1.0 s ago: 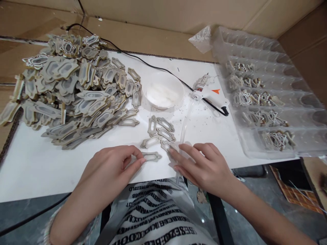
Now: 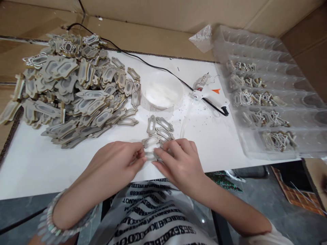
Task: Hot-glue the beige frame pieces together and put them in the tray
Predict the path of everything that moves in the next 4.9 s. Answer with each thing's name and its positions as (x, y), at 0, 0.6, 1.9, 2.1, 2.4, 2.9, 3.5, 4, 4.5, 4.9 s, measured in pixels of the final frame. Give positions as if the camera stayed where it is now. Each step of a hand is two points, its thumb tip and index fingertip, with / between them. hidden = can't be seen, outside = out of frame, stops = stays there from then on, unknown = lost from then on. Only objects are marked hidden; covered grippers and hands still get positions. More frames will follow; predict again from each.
small clear plastic film: hidden hidden hidden hidden hidden (126, 154) hidden hidden hidden (146, 167)
left hand: (145, 157)/(139, 164) (142, 155)/(138, 161) (123, 157)/(127, 147) (122, 154)/(127, 151) (117, 156)/(122, 156) (124, 148)/(123, 151) (129, 155)/(133, 155) (126, 158)/(129, 156) (126, 158)/(130, 155) (141, 167)/(145, 168)
right hand: (153, 159)/(155, 152) (152, 158)/(155, 152) (150, 164)/(144, 156) (154, 160)/(145, 156) (154, 161)/(146, 154) (131, 159)/(130, 157) (169, 137)/(164, 141) (175, 130)/(168, 133) (173, 132)/(166, 133) (164, 161)/(158, 156)

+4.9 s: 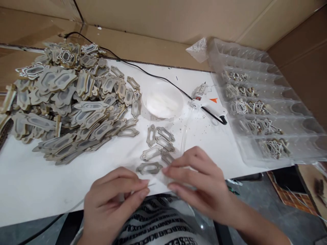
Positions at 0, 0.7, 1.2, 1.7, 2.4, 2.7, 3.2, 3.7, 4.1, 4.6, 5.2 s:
small clear plastic film: (150, 184) (115, 180) (117, 181) (118, 181) (116, 170) (119, 161) (121, 162) (121, 167) (122, 168) (113, 161) (114, 161)
left hand: (144, 184)/(149, 186) (105, 179)/(105, 186) (108, 185)/(109, 187) (110, 185)/(111, 185) (106, 181)/(111, 176) (113, 172)/(116, 161) (111, 171)/(117, 163) (110, 172)/(114, 170) (115, 172)/(118, 170) stops
right hand: (169, 178)/(162, 172) (181, 135)/(174, 135) (172, 134)/(167, 133) (170, 135)/(168, 132) (173, 143)/(169, 137) (170, 144)/(167, 134) (164, 144)/(162, 137) (128, 168)/(125, 160) (124, 167)/(125, 166) (161, 132)/(162, 139) (159, 133)/(161, 143)

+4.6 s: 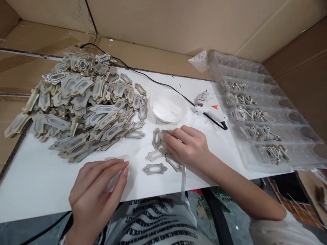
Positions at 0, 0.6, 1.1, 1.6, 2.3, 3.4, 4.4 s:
white hot glue gun: (207, 109) (207, 109) (207, 109) (207, 109) (207, 110) (252, 82) (243, 99)
beige frame piece: (157, 138) (157, 138) (157, 138) (157, 138) (156, 133) (154, 134) (217, 130)
small clear plastic film: (123, 160) (123, 160) (123, 160) (130, 158) hidden hidden hidden
left hand: (121, 168)/(127, 167) (122, 169)/(127, 167) (122, 170)/(128, 168) (126, 165)/(132, 162) (155, 137)/(149, 131) (147, 138)/(149, 134) (207, 136)/(214, 137)
right hand: (168, 134)/(167, 141) (165, 135)/(166, 145) (168, 137)/(167, 141) (171, 144)/(158, 141) (211, 117)/(212, 107) (239, 100)/(238, 98) (231, 123)/(208, 108)

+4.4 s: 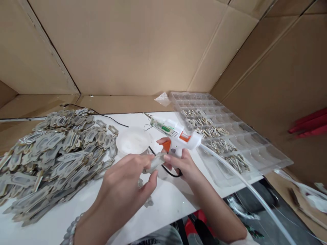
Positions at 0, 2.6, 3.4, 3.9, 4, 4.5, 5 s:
white hot glue gun: (175, 134) (160, 150) (174, 139) (168, 169) (164, 172) (162, 172) (162, 172)
beige frame piece: (157, 162) hidden (131, 152) (115, 149) (116, 150) stops
left hand: (152, 169)/(150, 170) (162, 172)/(160, 175) (132, 156)/(124, 168) (114, 150)/(109, 165) (115, 151)/(111, 164) (116, 152)/(113, 166) (115, 154)/(110, 170)
right hand: (163, 155)/(157, 143) (151, 165)/(153, 162) (163, 152)/(158, 149) (152, 177)/(159, 177) (153, 177)/(160, 180) (151, 179)/(153, 183) (151, 177)/(159, 182)

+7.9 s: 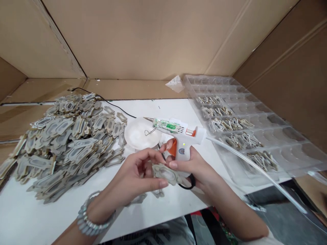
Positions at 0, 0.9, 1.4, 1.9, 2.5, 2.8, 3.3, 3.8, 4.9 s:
white hot glue gun: (179, 134) (182, 140) (181, 142) (193, 147) (171, 173) (169, 172) (169, 174) (169, 173) (172, 157)
beige frame piece: (165, 174) (159, 163) (156, 163) (128, 145) (121, 143) (122, 142) (122, 143) (122, 143) (118, 144)
left hand: (170, 183)/(162, 165) (160, 160)/(157, 161) (157, 168)/(157, 172) (131, 146)/(132, 155) (123, 144)/(123, 152) (123, 145)/(124, 153) (123, 146)/(123, 155) (122, 145)/(125, 153) (115, 145)/(117, 151)
right hand: (168, 167)/(168, 149) (164, 164)/(163, 152) (164, 164)/(166, 158) (167, 159)/(169, 156) (164, 173)/(158, 176) (164, 172)/(159, 173) (164, 170)/(161, 175) (165, 169)/(163, 175) (166, 160)/(176, 168)

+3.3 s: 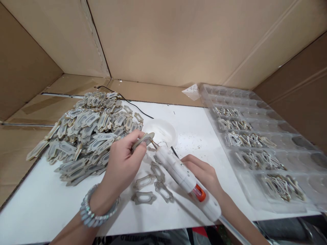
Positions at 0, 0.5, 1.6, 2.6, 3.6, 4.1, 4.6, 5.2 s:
white hot glue gun: (184, 178) (184, 177) (188, 162) (193, 152) (197, 150) (207, 151) (206, 166) (183, 175)
beige frame piece: (144, 140) (144, 140) (139, 141) (95, 124) hidden hidden hidden hidden
beige frame piece: (145, 181) (145, 181) (145, 181) (145, 181) (146, 181) (142, 171) (138, 145) (143, 143)
left hand: (144, 143)/(143, 152) (144, 143)/(145, 150) (137, 141)/(137, 147) (93, 124)/(91, 131) (141, 184)/(141, 181) (144, 172)/(146, 171) (140, 144)/(140, 148) (140, 147)/(141, 150)
right hand: (180, 174)/(175, 178) (180, 173)/(179, 179) (181, 164)/(191, 174) (185, 157)/(195, 166) (186, 154)/(194, 163) (190, 155)/(194, 163) (185, 166)/(190, 171) (177, 177)/(176, 181)

